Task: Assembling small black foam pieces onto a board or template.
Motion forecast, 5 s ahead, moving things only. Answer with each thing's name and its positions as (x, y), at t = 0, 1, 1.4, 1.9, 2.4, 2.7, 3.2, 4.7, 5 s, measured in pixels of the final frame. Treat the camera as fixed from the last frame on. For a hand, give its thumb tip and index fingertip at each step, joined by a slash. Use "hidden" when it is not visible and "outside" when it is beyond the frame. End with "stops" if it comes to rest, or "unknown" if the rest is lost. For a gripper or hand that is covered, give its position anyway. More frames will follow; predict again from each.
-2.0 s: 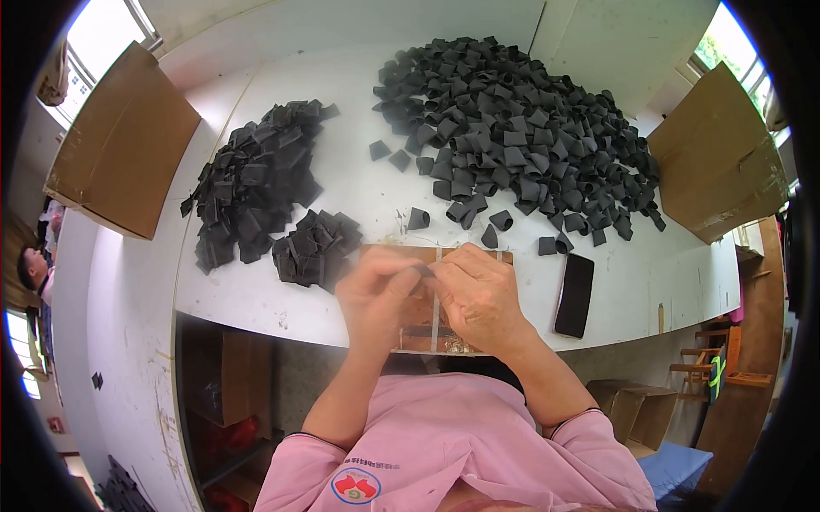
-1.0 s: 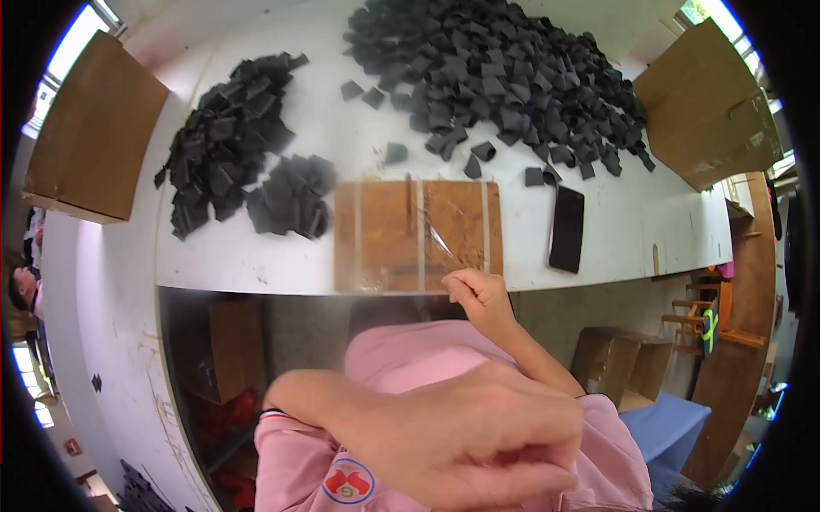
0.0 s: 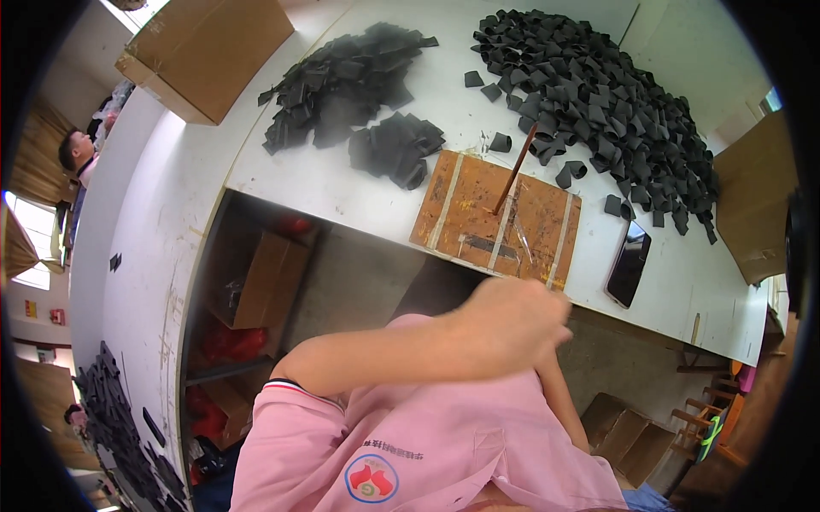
small black fabric sleeve: hidden hidden hidden hidden hidden (496, 225) (543, 253) (517, 172) (525, 151)
small black fabric sleeve: hidden (434, 126) (433, 121) (467, 175) (466, 182) stops
left hand: (552, 329)/(536, 321) (433, 153)/(417, 128) (422, 143)/(424, 136) (475, 224)/(471, 203) (437, 179)/(432, 175) (483, 216)/(479, 203) (528, 252)/(528, 246) (487, 160)/(502, 147) (522, 150)/(523, 114)
right hand: (511, 318)/(507, 320) (519, 324)/(518, 326) (524, 324)/(523, 324) (520, 315)/(519, 316) (512, 324)/(511, 325) (519, 273)/(524, 259) (554, 226)/(542, 236) (530, 154)/(525, 175) (533, 169)/(552, 148)

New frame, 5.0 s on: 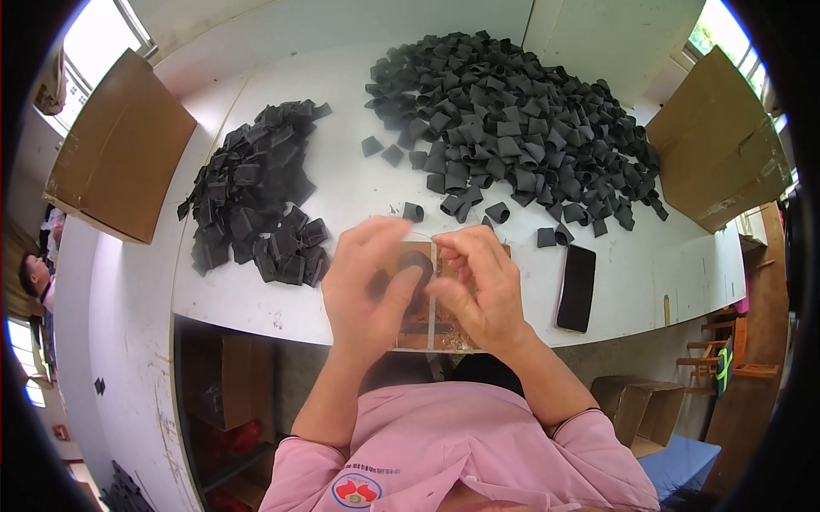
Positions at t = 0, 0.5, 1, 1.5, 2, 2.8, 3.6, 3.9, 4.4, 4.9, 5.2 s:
small black fabric sleeve: (413, 268) (398, 275) (411, 269) (406, 270) hidden hidden hidden hidden hidden hidden hidden
small black fabric sleeve: hidden hidden hidden hidden (395, 298) (440, 316) (429, 321) (428, 317) (423, 307) (411, 265) (411, 268)
left hand: (410, 265)/(399, 229) (359, 257)/(369, 259) (402, 265)/(409, 252) (396, 266)/(400, 258) (411, 305)/(395, 284) (407, 321)/(418, 315) (422, 325)/(420, 323) (417, 320)/(409, 307) (395, 299)/(397, 286) (390, 260)/(383, 231) (386, 255)/(393, 248)
right hand: (425, 285)/(444, 247) (423, 276)/(420, 257) (417, 289)/(420, 259) (410, 272)/(420, 268) (470, 269)/(455, 277) (444, 305)/(437, 315) (431, 328)/(434, 319) (440, 308)/(441, 301) (434, 294)/(433, 309) (423, 248)/(425, 254) (407, 286)/(427, 257)

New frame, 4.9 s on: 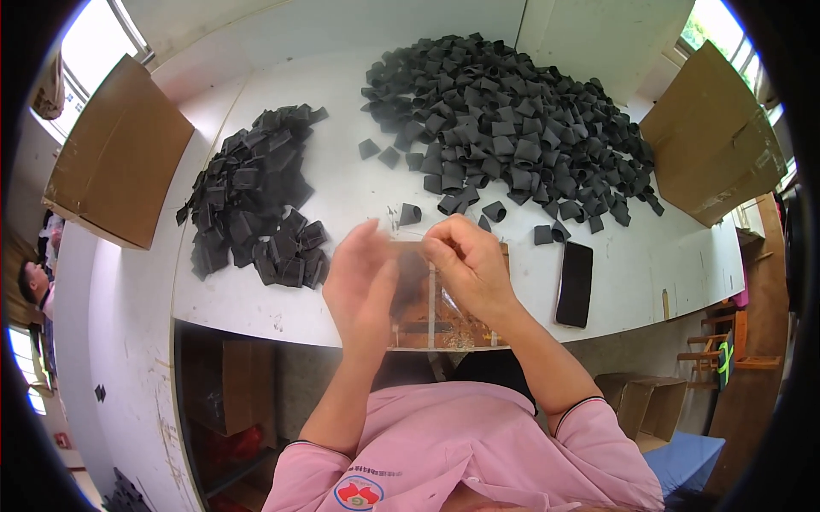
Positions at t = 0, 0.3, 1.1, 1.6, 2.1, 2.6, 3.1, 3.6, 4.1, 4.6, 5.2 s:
small black fabric sleeve: (413, 260) (410, 261) (482, 152) hidden hidden hidden hidden hidden hidden hidden hidden
small black fabric sleeve: (374, 281) (374, 281) (374, 281) (375, 277) (391, 303) (411, 311) (416, 313) (413, 269) stops
left hand: (391, 256)/(384, 229) (387, 250)/(395, 244) (348, 261)/(338, 238) (384, 295)/(376, 278) (373, 288)/(371, 289) (394, 301)/(390, 297) (402, 309)/(396, 296) (381, 264)/(399, 235) (388, 260)/(401, 244) (393, 250)/(394, 249) (381, 267)/(379, 266)
right hand: (424, 244)/(426, 251) (408, 282)/(428, 252) (492, 177)/(467, 189) (431, 307)/(426, 315) (421, 315)/(419, 315) (424, 306)/(423, 303) (429, 299)/(428, 310) (425, 225)/(425, 260) (421, 240)/(433, 267) (402, 287)/(421, 252) (416, 280)/(422, 262)

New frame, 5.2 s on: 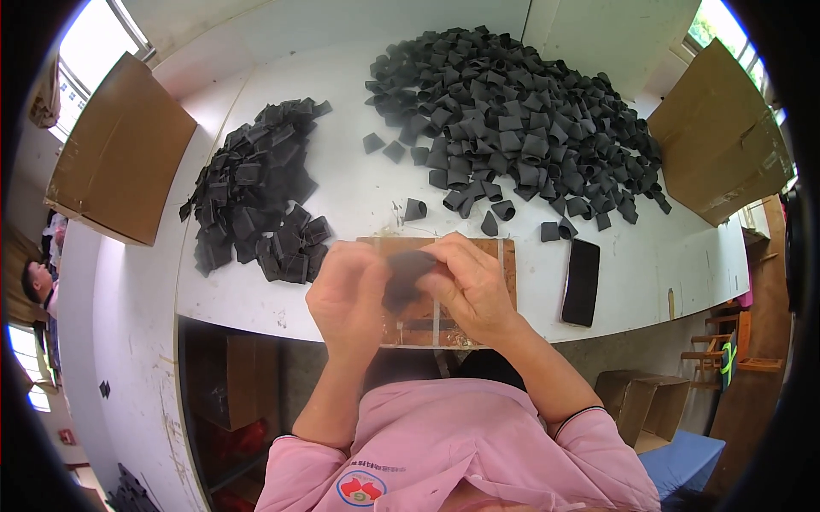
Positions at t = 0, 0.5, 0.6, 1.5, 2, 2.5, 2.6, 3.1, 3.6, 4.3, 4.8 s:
small black fabric sleeve: (400, 296) (400, 296) (400, 296) (404, 277) (383, 276) (431, 309) (437, 317) (441, 332) (436, 339) (428, 313) (425, 310)
left hand: (384, 266)/(381, 265) (364, 262)/(375, 268) (379, 274)/(385, 268) (405, 282)/(394, 264) (373, 275)/(375, 266) (390, 292)/(408, 281) (408, 294)/(427, 290) (431, 318)/(433, 319) (427, 329)/(425, 329) (431, 324)/(424, 319) (418, 323)/(413, 303)
right hand: (419, 279)/(425, 261) (431, 265)/(435, 261) (429, 271)/(440, 268) (468, 224)/(450, 239) (417, 322)/(420, 308) (453, 305)/(448, 298) (459, 309)/(453, 300) (454, 315)/(447, 305) (443, 320)/(439, 312) (428, 323)/(436, 307) (439, 304)/(434, 299)

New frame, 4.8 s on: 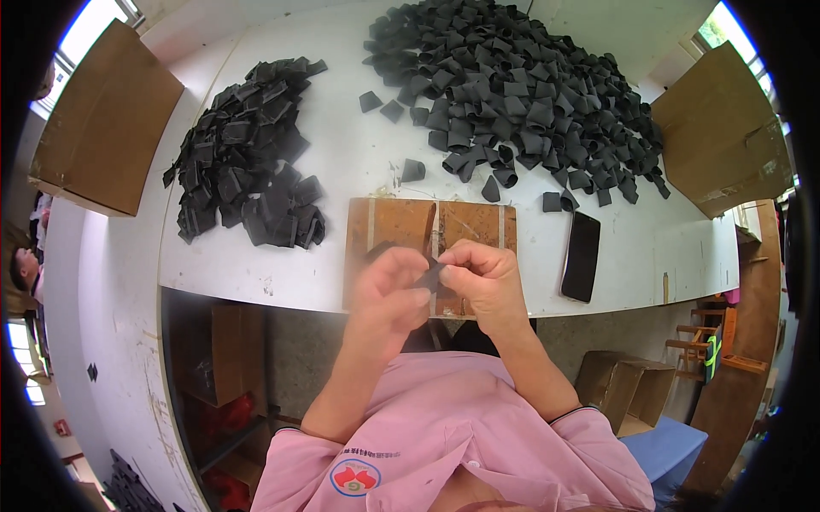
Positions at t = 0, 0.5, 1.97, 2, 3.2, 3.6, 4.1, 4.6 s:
small black fabric sleeve: (430, 275) (429, 265) (407, 220) (409, 220) hidden hidden hidden hidden
small black fabric sleeve: (381, 252) (381, 252) (381, 252) (381, 252) hidden (452, 266) (442, 263) (432, 273)
left hand: (421, 290)/(417, 268) (393, 269)/(402, 233) (365, 210)/(379, 212) (367, 214)/(381, 215) (420, 284)/(430, 283) (441, 297)/(435, 279) (426, 284)/(422, 279) (417, 273)/(414, 257)
right hand: (443, 270)/(438, 264) (452, 213)/(449, 246) (432, 232)/(440, 220) (433, 233)/(440, 223) (428, 297)/(435, 284) (460, 270)/(449, 273) (459, 270)/(478, 254) (438, 270)/(441, 267)

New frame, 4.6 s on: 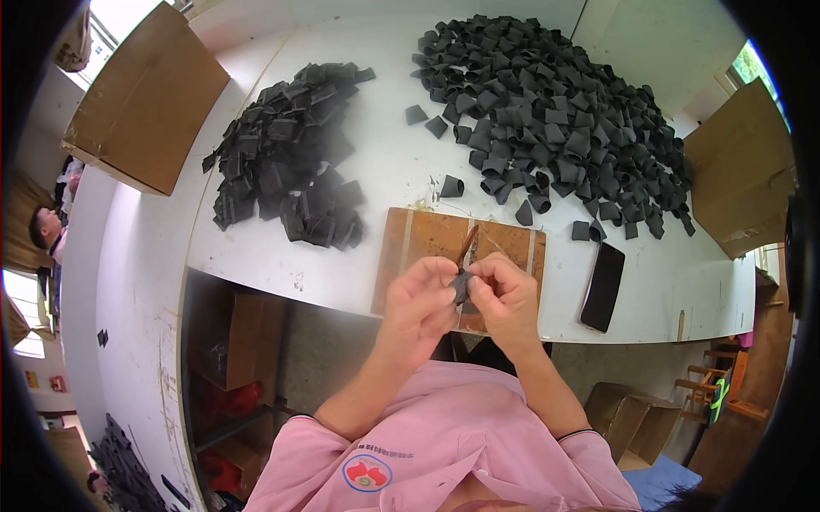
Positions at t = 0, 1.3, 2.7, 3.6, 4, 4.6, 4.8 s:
small black fabric sleeve: (460, 285) (468, 236) (452, 234) hidden hidden hidden hidden
small black fabric sleeve: hidden hidden hidden hidden (388, 200) (474, 309) (485, 315)
left hand: (447, 284)/(445, 268) (451, 231)/(457, 224) (446, 238)/(445, 228) (350, 185)/(348, 178) (386, 205)/(381, 204) (451, 302)/(461, 293) (466, 313)/(473, 305)
right hand: (466, 283)/(470, 281) (458, 248)/(475, 231) (466, 243)/(474, 227) (519, 241)/(501, 247) (489, 292)/(483, 297) (487, 291)/(481, 298) (499, 291)/(493, 300)

